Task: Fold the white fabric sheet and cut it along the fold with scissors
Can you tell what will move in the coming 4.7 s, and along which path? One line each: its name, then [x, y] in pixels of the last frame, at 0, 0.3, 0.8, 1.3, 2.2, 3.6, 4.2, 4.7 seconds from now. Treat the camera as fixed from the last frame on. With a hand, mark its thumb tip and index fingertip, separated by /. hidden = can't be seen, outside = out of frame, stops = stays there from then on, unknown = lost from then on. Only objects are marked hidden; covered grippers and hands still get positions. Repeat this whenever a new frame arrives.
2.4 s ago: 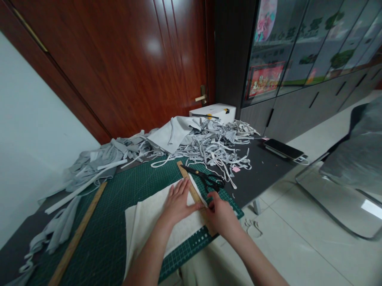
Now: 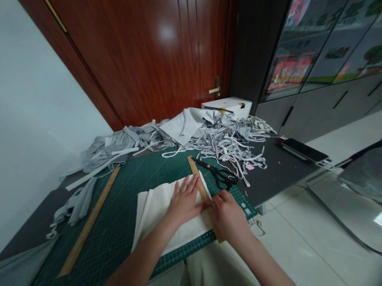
white fabric sheet: [172, 211] [169, 216] [171, 221] [171, 220] [167, 226] stops
short wooden ruler: [203, 192] [194, 178] [195, 180] [195, 178] hidden [190, 185] stops
left hand: [204, 201]/[201, 179] [195, 196]/[201, 182] [150, 217]/[149, 201] [138, 219]/[133, 224] [133, 228]/[130, 233] [128, 245]/[134, 222] [165, 229]/[163, 210] [157, 242]/[149, 220]
right hand: [212, 202]/[207, 203] [184, 193]/[181, 182] [195, 198]/[190, 185] [193, 198]/[193, 185] unknown

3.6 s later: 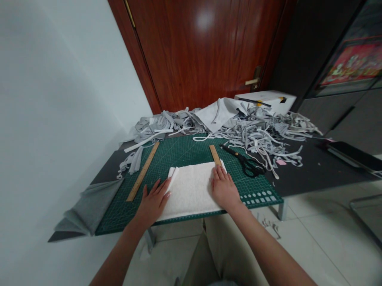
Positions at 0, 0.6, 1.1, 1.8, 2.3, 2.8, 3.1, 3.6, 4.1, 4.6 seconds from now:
short wooden ruler: [218, 163] [218, 162] [218, 163] [218, 163] [218, 163] [219, 164] [219, 163] [222, 172] [218, 178] [224, 182]
left hand: [167, 194]/[171, 180] [196, 189]/[194, 176] [188, 198]/[183, 181] [173, 191]/[161, 189] [163, 193]/[159, 195] [190, 163]/[193, 163] [207, 165]/[210, 166] [205, 168]/[210, 166] [208, 167]/[211, 166] [217, 169]/[217, 161]
right hand: [214, 179]/[215, 169] [214, 179]/[215, 169] [214, 179]/[215, 169] [213, 180]/[215, 169] [213, 179]/[215, 169] [213, 178]/[214, 167] [213, 179]/[213, 167] [219, 195]/[216, 181] [217, 206]/[213, 192] [227, 209]/[221, 193]

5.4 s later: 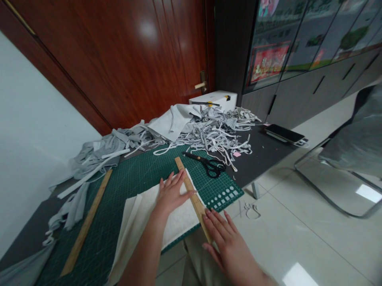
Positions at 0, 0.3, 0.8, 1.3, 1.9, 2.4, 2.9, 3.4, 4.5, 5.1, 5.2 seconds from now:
right hand: [207, 240]/[202, 217] [209, 240]/[202, 219] [210, 242]/[206, 222] [211, 242]/[207, 228] stops

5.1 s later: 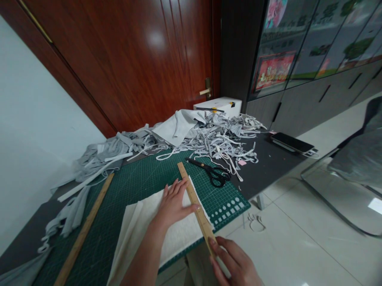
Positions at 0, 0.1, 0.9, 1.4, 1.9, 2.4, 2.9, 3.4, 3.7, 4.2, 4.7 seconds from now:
pink tailor's chalk: [242, 162] [242, 162] [242, 162] [242, 162] [242, 162] [242, 162] [242, 162] [239, 163] [240, 162] [190, 178] [191, 178]
right hand: [215, 259]/[210, 242] [215, 259]/[210, 243] [216, 259]/[209, 243] [216, 258]/[209, 244] [220, 204]/[213, 196] [216, 187]/[215, 179] [215, 185]/[210, 178] [239, 162]/[239, 161] [240, 161]/[239, 160] [187, 178]/[190, 180] [189, 175]/[192, 178]

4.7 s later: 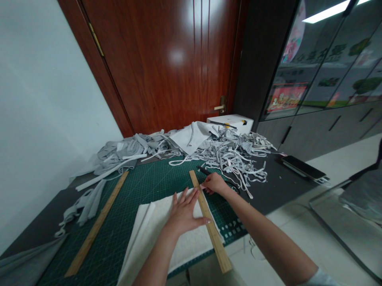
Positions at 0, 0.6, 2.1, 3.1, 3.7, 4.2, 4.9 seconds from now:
pink tailor's chalk: [202, 187] [202, 186] [204, 190] [207, 198] [210, 206] [211, 211] [216, 222]
right hand: [201, 183]/[203, 186] [199, 183]/[201, 185] [203, 191]/[204, 194] [207, 197]/[208, 200] [210, 204]/[211, 208] [212, 209]/[213, 214] [217, 219]/[217, 226]

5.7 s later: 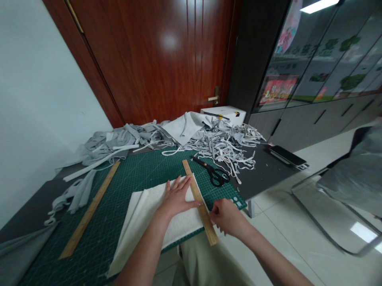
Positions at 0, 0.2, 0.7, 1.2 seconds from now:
pink tailor's chalk: [211, 218] [212, 220] [215, 227] [233, 178]
right hand: [214, 214]/[211, 221] [215, 215]/[213, 222] [217, 221]/[217, 226] [235, 175]/[233, 180]

